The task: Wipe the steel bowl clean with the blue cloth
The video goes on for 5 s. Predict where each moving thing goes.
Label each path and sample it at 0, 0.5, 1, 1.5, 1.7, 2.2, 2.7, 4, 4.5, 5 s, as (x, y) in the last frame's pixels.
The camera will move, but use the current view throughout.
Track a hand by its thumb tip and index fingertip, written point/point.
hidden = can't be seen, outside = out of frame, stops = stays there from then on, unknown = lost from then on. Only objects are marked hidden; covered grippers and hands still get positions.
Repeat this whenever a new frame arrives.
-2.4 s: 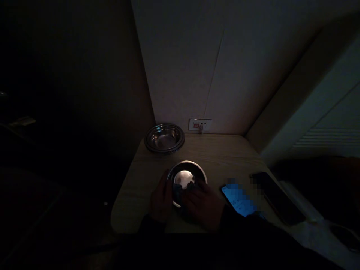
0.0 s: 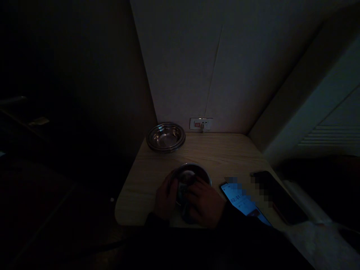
small steel bowl: (191, 186) (190, 185) (191, 181) (190, 178) (189, 177) (189, 176) (188, 178) (193, 187) (196, 190) (196, 192)
blue cloth: (186, 198) (182, 197) (187, 196) (186, 190) (183, 184) (184, 182) (183, 190) (186, 202) (187, 208) (186, 209)
left hand: (174, 179)/(176, 170) (172, 178)/(172, 168) (174, 179)/(168, 165) (174, 180)/(171, 168) (175, 179)/(172, 167) (175, 179)/(169, 167) (174, 180)/(169, 168) (174, 187)/(173, 177) (179, 193)/(178, 182) (179, 192)/(178, 178)
right hand: (188, 209)/(182, 198) (183, 198)/(180, 191) (188, 192)/(185, 190) (185, 181)/(181, 176) (184, 174)/(181, 167) (185, 173)/(181, 168) (184, 178)/(181, 177) (190, 195)/(182, 188) (191, 202)/(185, 190) (191, 201)/(182, 192)

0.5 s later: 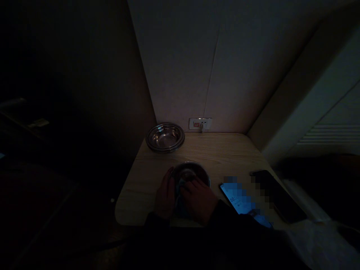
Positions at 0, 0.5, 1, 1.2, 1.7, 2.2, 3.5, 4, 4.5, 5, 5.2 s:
small steel bowl: (190, 184) (191, 181) (189, 178) (188, 177) (188, 176) (188, 177) (192, 187) (195, 190) (195, 192) (190, 187) (189, 183)
blue cloth: (182, 197) (186, 195) (185, 190) (183, 183) (184, 182) (183, 190) (186, 202) (186, 208) (185, 209) (181, 203) (181, 199)
left hand: (171, 178)/(172, 168) (173, 179)/(167, 166) (174, 180)/(171, 168) (175, 179)/(172, 167) (175, 179)/(169, 167) (173, 180)/(168, 168) (174, 187)/(172, 177) (178, 193)/(177, 182) (178, 192)/(177, 178) (172, 178)/(177, 169) (171, 177)/(176, 168)
right hand: (182, 198)/(179, 191) (188, 192)/(184, 189) (184, 181)/(180, 176) (184, 174)/(180, 167) (185, 173)/(180, 168) (183, 178)/(180, 177) (189, 195)/(182, 188) (191, 201)/(185, 190) (191, 201)/(181, 192) (182, 198)/(175, 186) (183, 192)/(174, 181)

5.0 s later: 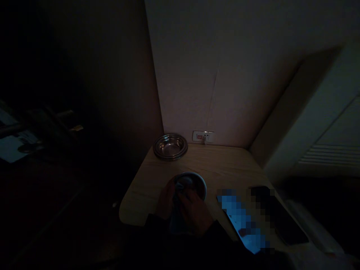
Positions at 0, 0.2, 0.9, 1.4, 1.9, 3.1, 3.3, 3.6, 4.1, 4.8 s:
small steel bowl: (188, 194) (188, 190) (186, 189) (187, 190) (186, 190) (183, 188) (184, 186) (183, 186) (184, 188) (187, 189)
blue cloth: (178, 208) (179, 204) (180, 193) (183, 200) (182, 201) (179, 192) (180, 193) (179, 191) (178, 200) (190, 201)
right hand: (180, 203)/(175, 192) (181, 197)/(174, 187) (183, 187)/(178, 180) (185, 197)/(179, 195) (183, 202)/(178, 189) (181, 188)/(177, 183) (181, 190)/(176, 185) (181, 188)/(177, 183) (177, 194)/(173, 191) (187, 198)/(184, 198)

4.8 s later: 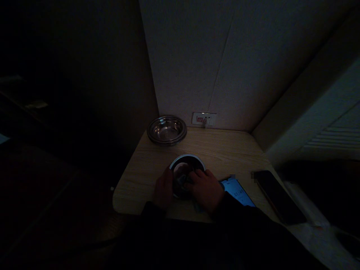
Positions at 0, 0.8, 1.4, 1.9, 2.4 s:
blue cloth: (190, 189) (188, 188) (183, 188) (189, 189) (187, 188)
left hand: (169, 169)/(175, 167) (169, 168)/(177, 176) (169, 167)/(174, 176) (169, 165)/(175, 178) (171, 164)/(176, 178)
right hand: (188, 187)/(184, 187) (187, 188)/(184, 189) (181, 184)/(178, 182) (183, 188)/(181, 188) (184, 186)/(181, 185)

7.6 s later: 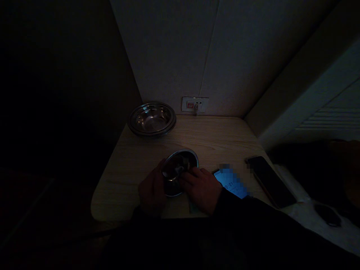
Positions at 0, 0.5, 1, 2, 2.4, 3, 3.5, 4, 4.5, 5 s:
blue cloth: (187, 187) (180, 188) (166, 195) (175, 188) (168, 194) (175, 189) (182, 198) (180, 194) (170, 201) (186, 194)
left hand: (157, 173)/(164, 161) (157, 173)/(165, 161) (154, 171)/(164, 160) (154, 158)/(164, 167) (157, 169)/(160, 156) (155, 166)/(165, 158) (158, 168)/(167, 161) (158, 167)/(166, 161) (158, 166)/(166, 161) (161, 163)/(170, 159)
right hand: (180, 189)/(173, 185) (176, 186)/(173, 183) (169, 192)/(163, 182) (174, 196)/(166, 190) (167, 194)/(160, 184) (172, 193)/(167, 186) (176, 193)/(173, 189) (176, 197)/(170, 191) (169, 194)/(168, 185) (184, 199)/(177, 191)

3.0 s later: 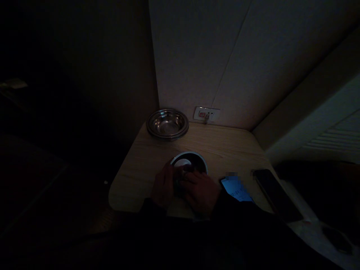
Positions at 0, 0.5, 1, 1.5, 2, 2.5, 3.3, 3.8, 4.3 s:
blue cloth: (184, 189) (191, 199) (189, 195) (180, 200) (195, 196) (196, 197) (191, 192) (193, 191) (188, 192)
left hand: (170, 166)/(177, 160) (172, 167)/(179, 163) (172, 167)/(179, 162) (172, 166)/(178, 162) (175, 164)/(182, 161) (173, 166)/(179, 159) (173, 165)/(180, 169) (173, 165)/(179, 172) (173, 165)/(178, 173)
right hand: (182, 192)/(178, 185) (185, 193)/(182, 189) (185, 197)/(179, 190) (179, 194)/(178, 185) (192, 199)/(187, 192) (191, 201)/(188, 191) (186, 183)/(181, 181) (183, 181)/(182, 180) (181, 181)/(182, 182)

